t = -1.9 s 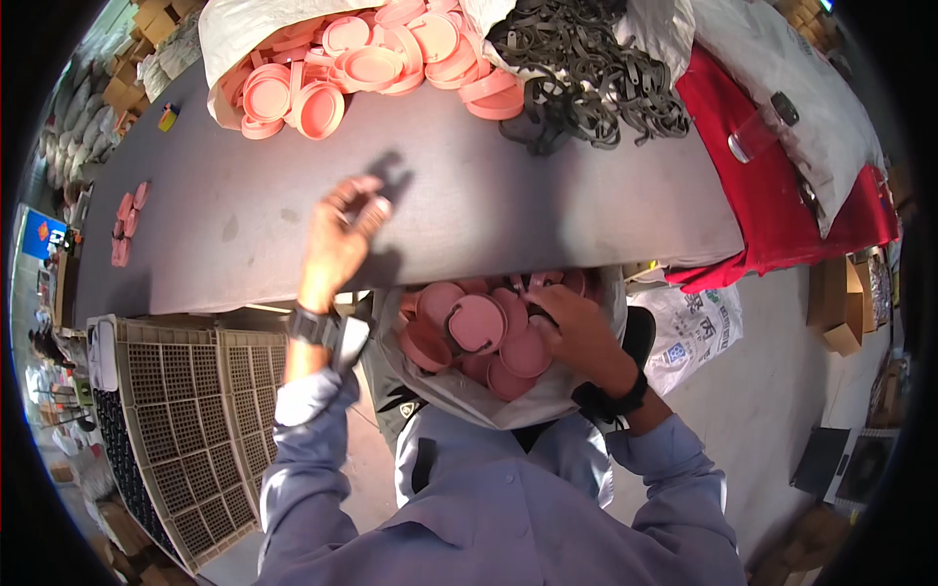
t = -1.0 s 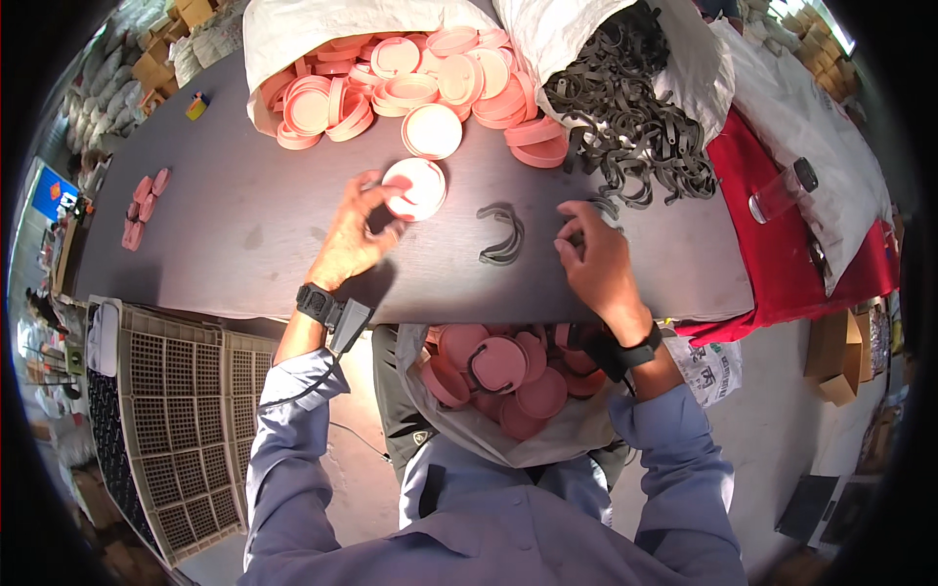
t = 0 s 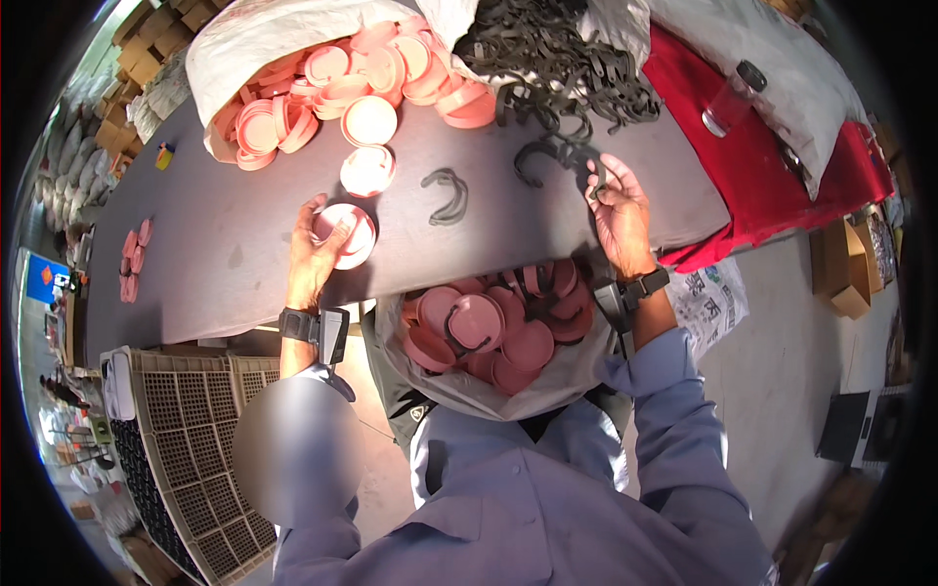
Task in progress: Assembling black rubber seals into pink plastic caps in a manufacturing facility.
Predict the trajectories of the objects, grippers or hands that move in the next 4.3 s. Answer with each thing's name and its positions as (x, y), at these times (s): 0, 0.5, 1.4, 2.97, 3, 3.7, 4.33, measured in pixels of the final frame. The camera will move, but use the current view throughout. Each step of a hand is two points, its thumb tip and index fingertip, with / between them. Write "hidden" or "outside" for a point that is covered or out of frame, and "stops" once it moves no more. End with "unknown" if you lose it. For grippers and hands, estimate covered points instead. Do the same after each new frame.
pink plastic cap: (344, 236) (366, 258) (473, 322) (461, 321) (460, 322) (462, 358) (452, 357)
black curved seal: (598, 176) (629, 200) (532, 293) (470, 285) (469, 286) (468, 323) (457, 353)
left hand: (349, 226)/(325, 200) (373, 265)/(352, 225) (457, 307)/(452, 285) (448, 295)/(452, 284) (450, 295)/(454, 286) (448, 336)/(452, 328) (457, 354)/(455, 325)
right hand: (599, 187)/(601, 155) (624, 201)/(628, 186) (518, 292)/(530, 263) (489, 353)/(487, 336) (488, 355)/(487, 340) (493, 372)/(489, 362) (475, 374)/(470, 341)

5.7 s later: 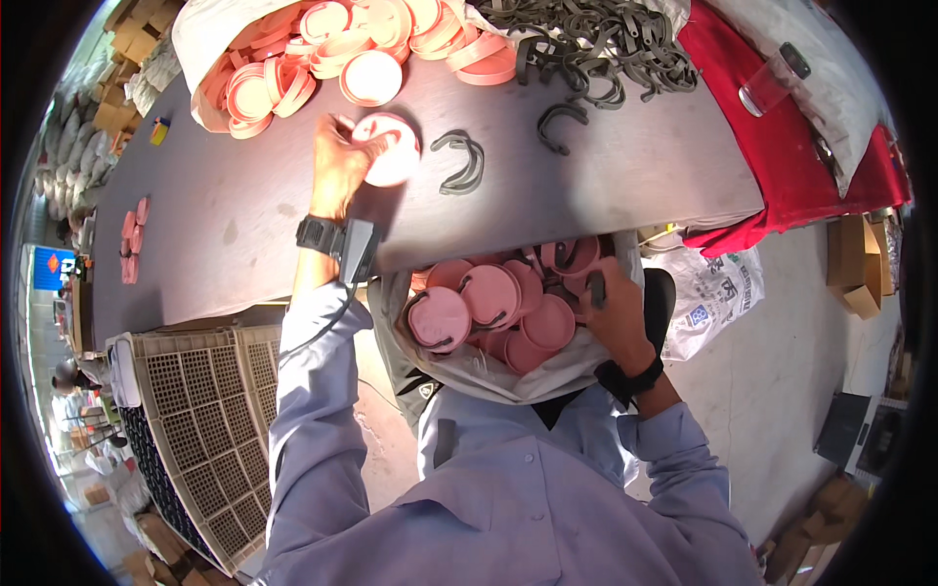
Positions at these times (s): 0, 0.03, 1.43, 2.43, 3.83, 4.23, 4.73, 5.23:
pink plastic cap: (385, 148) (391, 160) (474, 309) (466, 297) (524, 316) (520, 294) (488, 298) (488, 298)
pink plastic cap: (371, 78) (371, 78) (371, 78) (371, 78) (371, 78) (371, 78) (368, 86) (411, 158)
black curved seal: (596, 287) (597, 283) (499, 265) (488, 259) (535, 318) (518, 297) (483, 322) (483, 322)
black curved seal: (469, 157) (469, 157) (469, 157) (469, 157) (469, 157) (469, 157) (459, 156) (518, 135)
left hand: (395, 140)/(352, 122) (397, 149)/(359, 128) (468, 288)/(462, 273) (444, 275)/(442, 251) (519, 326)/(525, 288) (506, 278)/(505, 254) (361, 85)/(337, 90) (393, 190)/(379, 133)
right hand: (588, 291)/(590, 269) (586, 289)/(589, 266) (514, 326)/(513, 273) (501, 324)/(495, 295) (538, 357)/(545, 322) (555, 297)/(550, 257) (470, 169)/(474, 150) (525, 144)/(523, 127)

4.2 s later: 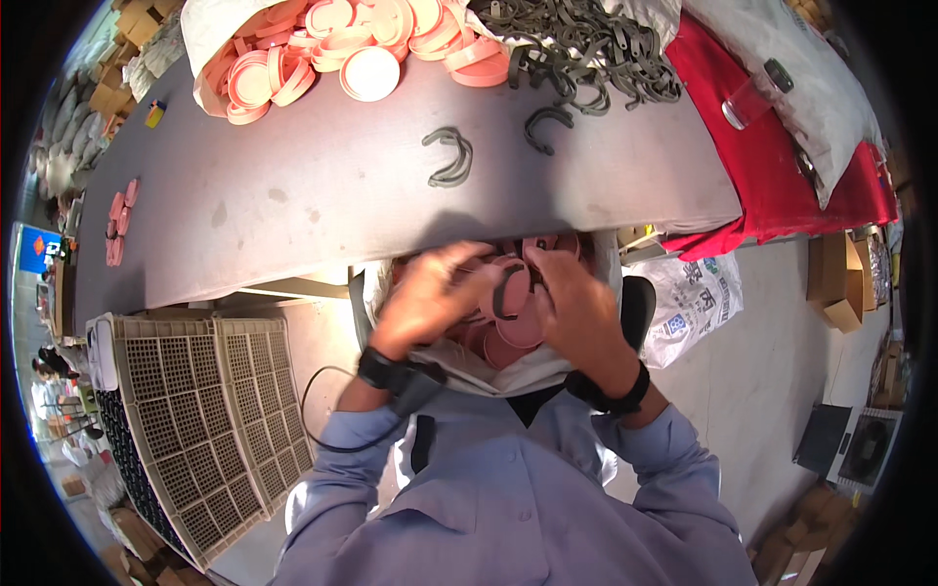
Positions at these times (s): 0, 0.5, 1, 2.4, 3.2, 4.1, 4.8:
pink plastic cap: (503, 289) (469, 289) stops
pink plastic cap: (369, 73) (367, 81) (403, 148) (420, 244) (418, 253) (423, 269) (467, 325)
black curved seal: (500, 292) (465, 313) stops
black curved seal: (460, 151) (450, 152) (508, 134) (454, 196) (435, 282) (433, 288) (470, 310)
left hand: (490, 267)/(490, 246) (361, 80)/(337, 84) (385, 181)/(376, 126) (426, 209)/(431, 190) (410, 207)/(421, 197) (419, 233)/(430, 221) (464, 310)/(467, 285)
right hand: (537, 288)/(534, 249) (460, 165)/(465, 148) (514, 144)/(514, 128) (471, 223)/(467, 187) (457, 276)/(450, 258) (458, 282)/(452, 270) (492, 341)/(485, 304)

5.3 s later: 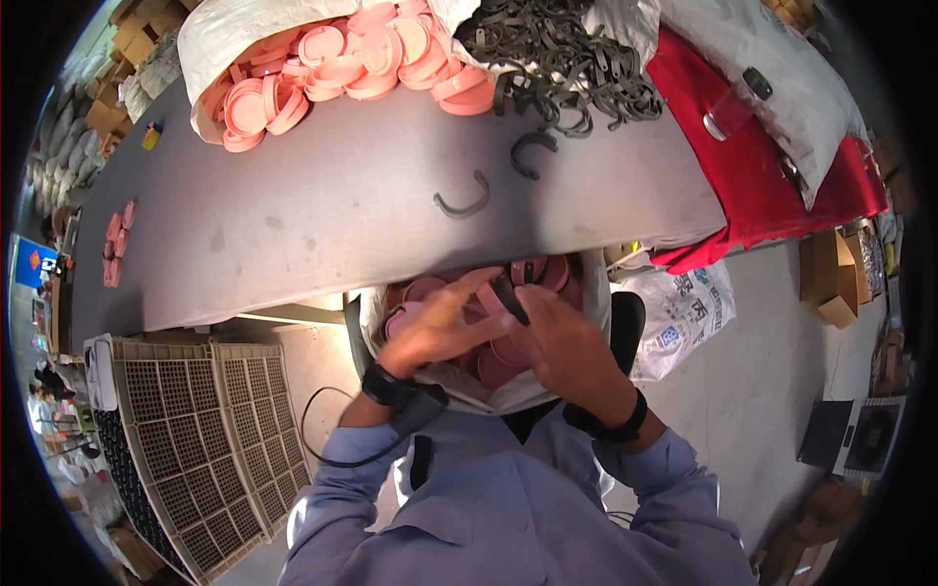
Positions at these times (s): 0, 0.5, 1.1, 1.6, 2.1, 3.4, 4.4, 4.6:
pink plastic cap: (460, 84) (467, 86) (363, 171) (386, 172) (398, 256) (413, 287) (466, 333) (474, 334)
pink plastic cap: (469, 101) (472, 103) (389, 177) (398, 207) (396, 186) stops
black curved seal: (471, 208) (449, 210) (455, 191) (466, 205) (446, 213) (428, 325) (482, 315) (482, 342)
left hand: (490, 308)/(479, 257) (466, 132)/(454, 73) (363, 215)/(354, 167) (379, 173)/(373, 140) (402, 241)/(400, 203) (400, 256)/(419, 239) (469, 327)/(465, 299) (477, 321)/(483, 295)
right hand: (534, 339)/(519, 292) (460, 233)/(462, 206) (471, 220)/(473, 203) (465, 216)/(471, 195) (492, 213)/(470, 234) (441, 325)/(428, 315) (499, 344)/(497, 310) (495, 361)/(495, 326)

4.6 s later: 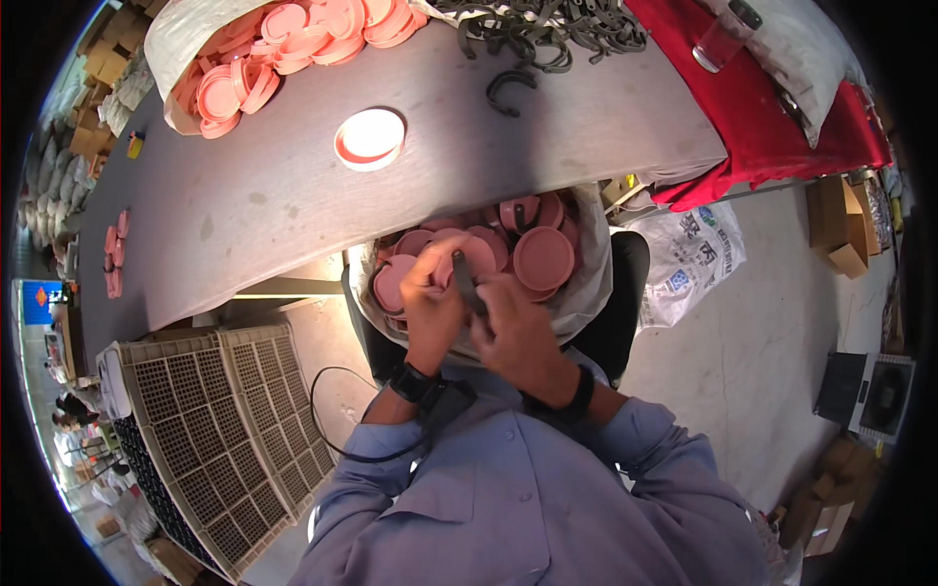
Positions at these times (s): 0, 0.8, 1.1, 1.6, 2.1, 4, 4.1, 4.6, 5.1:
pink plastic cap: (369, 139) (373, 137) (367, 139) (377, 179) (368, 206) (420, 216) (419, 215) (411, 286) (416, 296)
black curved seal: (495, 85) (495, 85) (496, 95) (518, 100) (533, 112) stops
black curved seal: hidden hidden hidden hidden (539, 74) (437, 253) (436, 248) (450, 277) (442, 291)
left hand: (464, 265)/(468, 237) (362, 168)/(367, 124) (372, 151)/(364, 131) (376, 183)/(362, 146) (375, 194)/(360, 173) (411, 199)/(413, 180) (408, 207)/(402, 185) (415, 279)/(389, 232) (420, 286)/(402, 257)
right hand: (488, 307)/(484, 270) (540, 235)/(527, 197) (526, 94)/(496, 70) (515, 98)/(522, 77) (530, 82)/(538, 72) (442, 267)/(436, 259) (445, 254)/(440, 245) (441, 315)/(433, 250) (446, 337)/(440, 278)

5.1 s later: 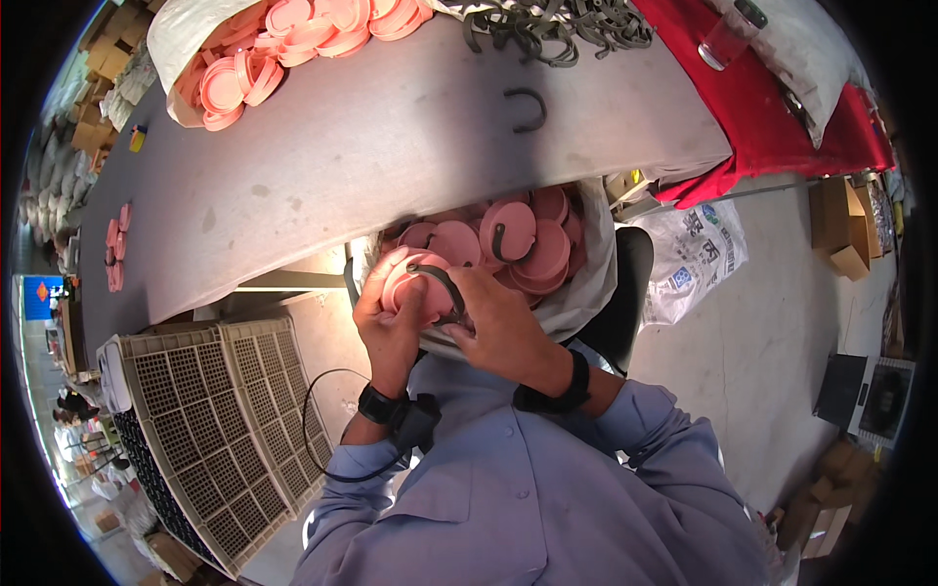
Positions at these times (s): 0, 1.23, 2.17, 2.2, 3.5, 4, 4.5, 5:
pink plastic cap: (419, 287) (403, 275) hidden hidden hidden hidden hidden hidden
black curved seal: (541, 107) (541, 107) (541, 107) (541, 107) (541, 107) (541, 107) (541, 107) (490, 90)
black curved seal: (446, 283) (398, 302) hidden hidden hidden hidden hidden hidden
white sack of assembled caps: (491, 271) (482, 280) (482, 276) (483, 276) (488, 271) (483, 272) (475, 265) (453, 259)
left hand: (423, 277)/(405, 247) (469, 371)/(482, 352) (491, 387)/(484, 369) (499, 383)/(489, 364) (334, 282)/(338, 266) (335, 276)/(339, 265) (336, 271)/(320, 258) (327, 192)/(312, 184)
right hand: (449, 329)/(444, 269) (481, 266)/(449, 234) (470, 278)/(446, 246) (483, 285)/(458, 251) (636, 199)/(621, 191) (623, 199)/(611, 195) (638, 196)/(647, 175) (497, 91)/(495, 66)

